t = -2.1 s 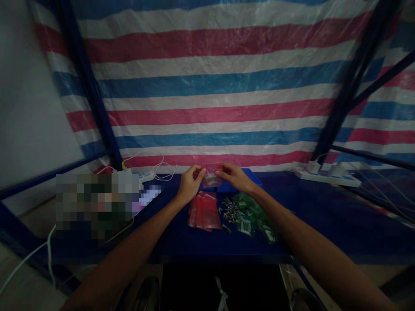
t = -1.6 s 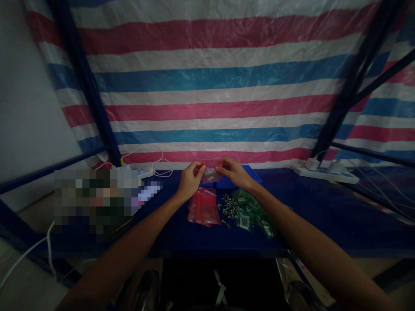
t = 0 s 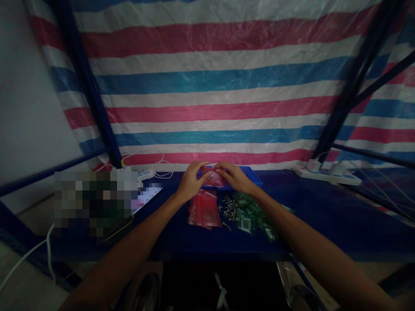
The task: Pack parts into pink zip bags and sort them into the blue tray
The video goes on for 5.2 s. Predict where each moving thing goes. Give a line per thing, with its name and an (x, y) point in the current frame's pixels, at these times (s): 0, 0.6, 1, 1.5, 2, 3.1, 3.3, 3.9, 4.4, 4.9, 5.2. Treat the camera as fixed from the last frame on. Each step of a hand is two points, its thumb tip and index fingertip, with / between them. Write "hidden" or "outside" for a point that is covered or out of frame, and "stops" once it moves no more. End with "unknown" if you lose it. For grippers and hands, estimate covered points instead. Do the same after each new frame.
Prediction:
pink zip bag with parts: (213, 177) (209, 165) (211, 166) (210, 168) (210, 171) (210, 171) (211, 170) (212, 172) (214, 170) (209, 165) (211, 169)
left hand: (210, 173)/(209, 162) (203, 164)/(198, 164) (201, 167)/(206, 164) (206, 170)/(207, 168) (204, 165)/(203, 169) (203, 165)/(203, 171) (203, 166)/(204, 170) (206, 169)/(204, 166) (204, 173)/(210, 164) (205, 167)/(204, 173) (206, 167)/(205, 171)
right hand: (217, 170)/(215, 172) (218, 167)/(221, 162) (220, 165)/(225, 156) (218, 168)/(218, 166) (216, 169)/(217, 170) (218, 166)/(218, 166) (218, 165)/(219, 168) (218, 165)/(221, 169) (220, 164)/(223, 159) (220, 166)/(220, 168) (219, 164)/(223, 171)

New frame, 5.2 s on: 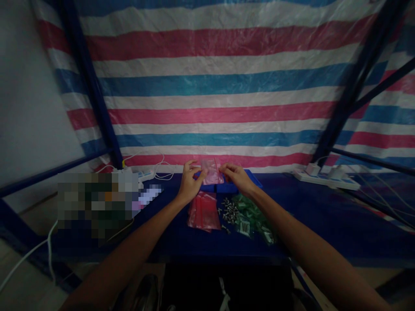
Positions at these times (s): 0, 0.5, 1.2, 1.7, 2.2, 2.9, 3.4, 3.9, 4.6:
left hand: (206, 169)/(205, 173) (203, 168)/(209, 173) (203, 174)/(207, 166) (204, 169)/(204, 177) (202, 172)/(209, 166) (207, 171)/(204, 179) (209, 172)/(207, 173) (205, 174)/(211, 166) (201, 173)/(200, 171)
right hand: (219, 167)/(223, 174) (222, 167)/(221, 174) (221, 170)/(218, 169) (217, 170)/(220, 169) (220, 167)/(223, 173) (221, 168)/(222, 172) (218, 167)/(222, 172) (217, 172)/(218, 167) (218, 167)/(216, 172)

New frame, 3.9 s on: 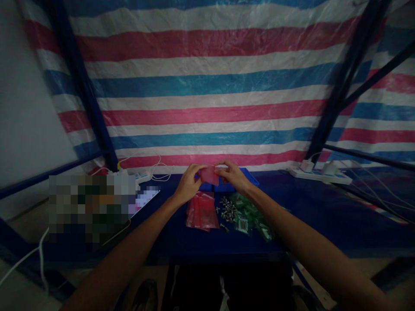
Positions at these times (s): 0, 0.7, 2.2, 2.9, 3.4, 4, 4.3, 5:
pink zip bag with parts: (209, 175) (201, 175) stops
left hand: (202, 174)/(208, 166) (199, 173)/(197, 171) (200, 179)/(202, 183) (202, 181)/(206, 181) (203, 181)/(208, 184) (207, 183)/(213, 183) stops
right hand: (214, 171)/(215, 166) (215, 166)/(213, 171) (204, 208)/(204, 200) (210, 196)/(211, 194) unknown

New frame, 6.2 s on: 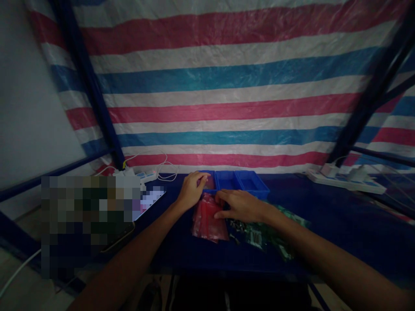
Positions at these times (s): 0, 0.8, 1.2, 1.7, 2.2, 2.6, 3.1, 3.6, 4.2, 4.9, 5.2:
pink zip bag with parts: (213, 220) (217, 190) (219, 183) (214, 175) (216, 171) (221, 180) (211, 174) (225, 178) (216, 174) (218, 182) (219, 183)
left hand: (207, 177)/(212, 176) (213, 188)/(217, 166) (217, 183)/(217, 183) (211, 172)/(209, 181) (205, 168)/(213, 173) (207, 177)/(215, 167) (210, 175)/(208, 180) (211, 185)/(224, 180) (211, 175)/(214, 175) (214, 178)/(215, 175) (207, 174)/(207, 166)
right hand: (215, 217)/(218, 206) (224, 181)/(226, 178) (225, 179)/(224, 179) (226, 175)/(227, 174) (230, 173)/(226, 172) (227, 174)/(230, 172) (228, 173)/(228, 171) (227, 175)/(227, 175) (228, 176)/(226, 172) (223, 179)/(229, 178) (224, 177)/(229, 176)

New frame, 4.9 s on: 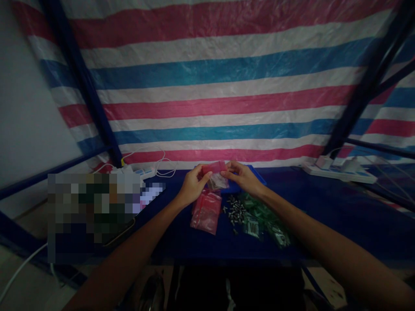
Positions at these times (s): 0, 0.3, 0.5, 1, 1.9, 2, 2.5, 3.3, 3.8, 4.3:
left hand: (212, 172)/(212, 169) (205, 169)/(204, 161) (207, 176)/(214, 167) (210, 171)/(208, 173) (204, 166)/(204, 176) (204, 166)/(204, 176) (204, 167)/(206, 168) (205, 169)/(206, 168) stops

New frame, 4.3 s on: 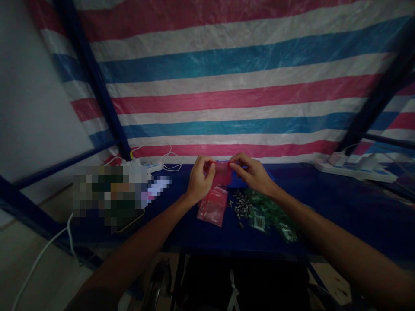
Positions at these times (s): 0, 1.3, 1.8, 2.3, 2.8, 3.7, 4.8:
pink zip bag with parts: (222, 173) (224, 169) (226, 169) (226, 171) (222, 165) (223, 163) (210, 169)
left hand: (214, 164)/(215, 164) (211, 163)/(213, 159) (211, 162)/(212, 158) (217, 164)/(214, 157) (215, 164)/(212, 161) (216, 164)/(215, 165) (207, 167)/(204, 160)
right hand: (230, 165)/(230, 166) (236, 158)/(237, 161) (236, 159)/(236, 162) (234, 161)/(235, 162) (230, 165)/(234, 159) (232, 162)/(235, 166) (232, 164)/(231, 159)

